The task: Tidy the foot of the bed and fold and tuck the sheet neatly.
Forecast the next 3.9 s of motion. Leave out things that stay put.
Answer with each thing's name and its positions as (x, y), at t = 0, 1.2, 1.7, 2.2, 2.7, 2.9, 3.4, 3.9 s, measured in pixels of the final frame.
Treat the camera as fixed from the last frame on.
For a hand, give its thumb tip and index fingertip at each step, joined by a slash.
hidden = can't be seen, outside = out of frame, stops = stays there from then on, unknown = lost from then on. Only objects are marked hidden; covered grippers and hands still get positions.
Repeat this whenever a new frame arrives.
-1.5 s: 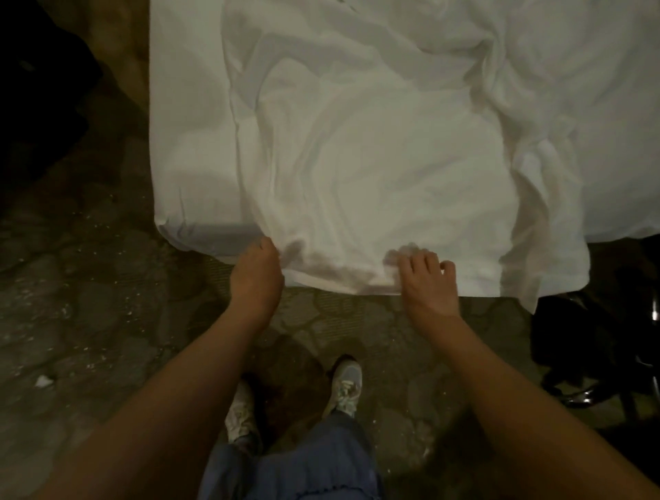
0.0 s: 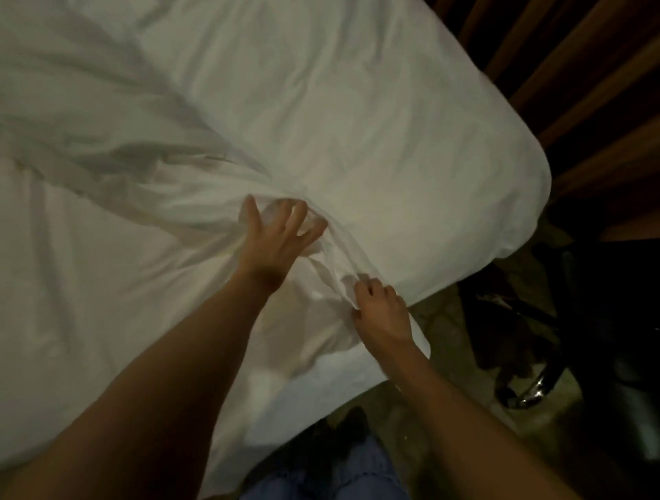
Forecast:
white duvet sheet: (206, 196) (354, 159) (265, 133) (248, 123) (248, 123) (248, 123) (248, 123) (214, 126)
left hand: (284, 249)/(308, 220) (388, 200)/(396, 205) (376, 201)/(386, 178) (86, 347)/(98, 316) outside outside outside (3, 55)/(20, 20)
right hand: (360, 313)/(362, 292) (464, 270)/(462, 257) (441, 258)/(441, 233) (208, 339)/(211, 312) (15, 372)/(39, 343) outside outside (63, 110)/(76, 70)

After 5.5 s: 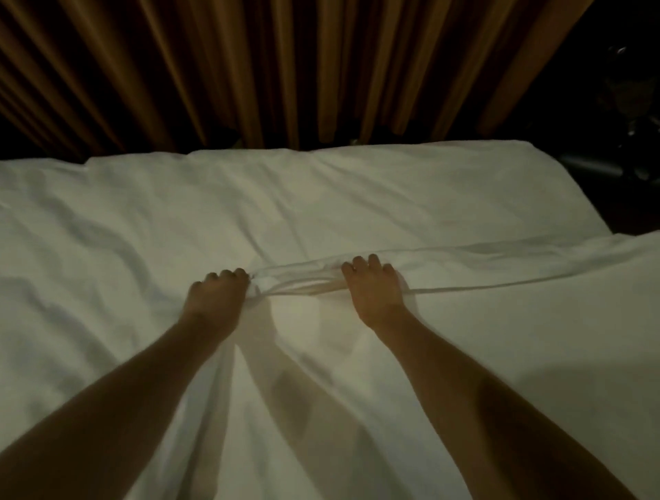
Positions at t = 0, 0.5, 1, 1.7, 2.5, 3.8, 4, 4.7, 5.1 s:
white duvet sheet: (304, 304) (301, 287) (281, 307) outside outside outside outside outside outside
left hand: (233, 285)/(237, 272) (233, 260)/(233, 246) (243, 334)/(235, 290) outside outside outside outside outside outside
right hand: (358, 275)/(346, 261) (350, 213)/(341, 210) (308, 331)/(290, 288) outside outside outside outside outside outside

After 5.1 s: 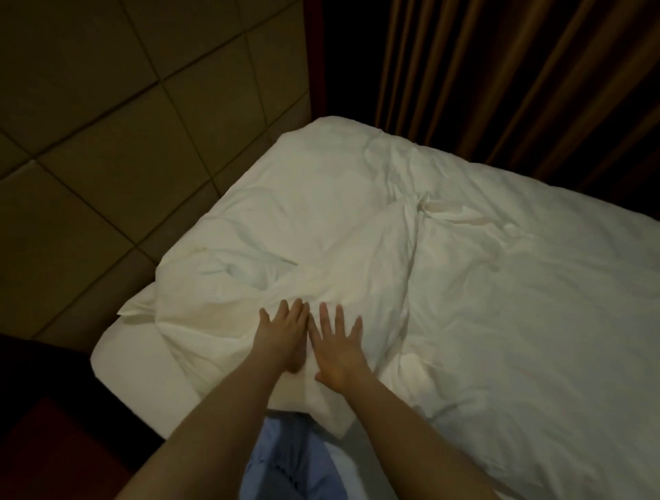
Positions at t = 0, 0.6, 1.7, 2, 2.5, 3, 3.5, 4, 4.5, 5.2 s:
white duvet sheet: (443, 309) (414, 282) (434, 281) (417, 275) (354, 242) (307, 201) (279, 219) (248, 222) (242, 217) (244, 210)
left hand: (299, 354)/(304, 297) (284, 296)/(288, 279) (298, 229)/(305, 218) (280, 231)/(289, 223) (252, 197)/(254, 168) (219, 191)/(211, 188) (213, 208)/(198, 219) (167, 210)/(153, 226) (153, 207)/(149, 222) (121, 189)/(113, 194)
right hand: (314, 368)/(312, 309) (287, 314)/(305, 283) (316, 276)/(351, 247) (341, 248)/(339, 228) (333, 151)/(322, 139) (265, 156)/(257, 143) (262, 183)/(258, 169) (237, 172)/(228, 157) (202, 202)/(186, 195) (187, 172)/(182, 165)

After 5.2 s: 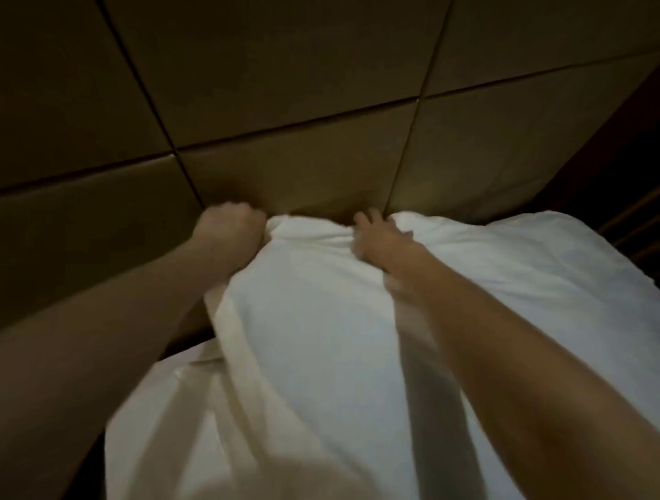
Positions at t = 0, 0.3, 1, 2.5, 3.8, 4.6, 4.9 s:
white duvet sheet: (433, 381) (537, 430) outside outside outside outside hidden
left hand: (268, 229)/(254, 227) (408, 336)/(393, 295) outside unknown
right hand: (362, 234)/(359, 217) (391, 295)/(389, 270) outside unknown

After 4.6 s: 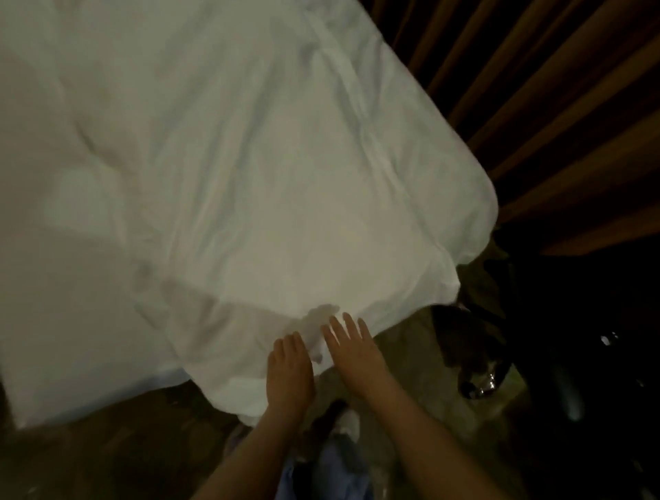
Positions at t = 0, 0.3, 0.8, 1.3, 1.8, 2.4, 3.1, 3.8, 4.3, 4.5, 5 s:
white duvet sheet: (278, 165) (301, 172) (294, 199) (268, 241) (261, 221) (286, 237) (274, 239) (262, 250) (268, 263) stops
left hand: (312, 363)/(295, 331) (314, 361)/(299, 324) (291, 349)/(286, 330) (228, 432)/(223, 412) (236, 461)/(227, 434) (317, 413)/(283, 366) (280, 371)/(263, 337) (290, 371)/(269, 345) (253, 413)/(242, 407) (254, 430)/(237, 417) (267, 399)/(276, 380)
right hand: (334, 363)/(330, 324) (335, 343)/(312, 304) (333, 321)/(322, 317) (280, 403)/(279, 399) (316, 424)/(301, 407) (333, 378)/(331, 354) (315, 349)/(307, 306) (340, 350)/(334, 337) (350, 358)/(352, 348) (353, 363)/(349, 352) (355, 362)/(350, 350)

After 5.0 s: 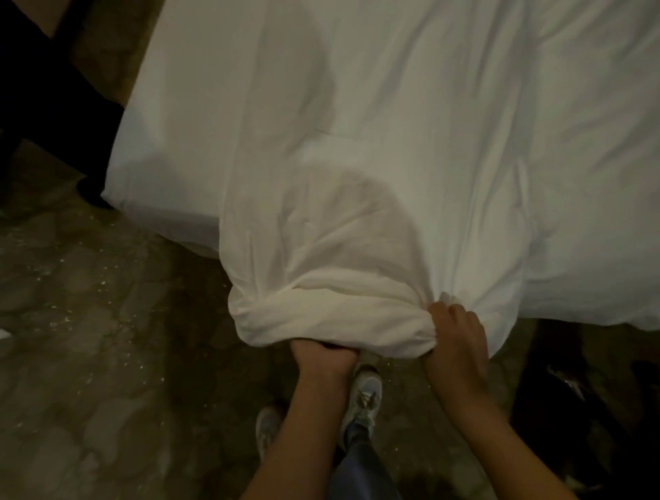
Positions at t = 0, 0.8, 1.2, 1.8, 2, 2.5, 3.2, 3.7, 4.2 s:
white duvet sheet: (397, 134) (398, 135) (397, 131) (405, 156) (403, 166) (405, 172) (451, 120) (425, 155) (412, 146)
left hand: (306, 299)/(326, 289) (377, 301)/(371, 234) (327, 269)/(335, 253) (319, 347)/(327, 320) (299, 334)/(300, 319) (276, 351)/(268, 345) (219, 314)/(240, 274) (246, 392)/(274, 348) (252, 384)/(246, 351)
right hand: (430, 331)/(432, 314) (427, 315)/(427, 314) (352, 325)/(405, 285) (469, 343)/(464, 310) (467, 348)/(462, 320) (478, 382)/(469, 359) outside/(649, 376) (565, 447)/(549, 422) (483, 433)/(480, 400)

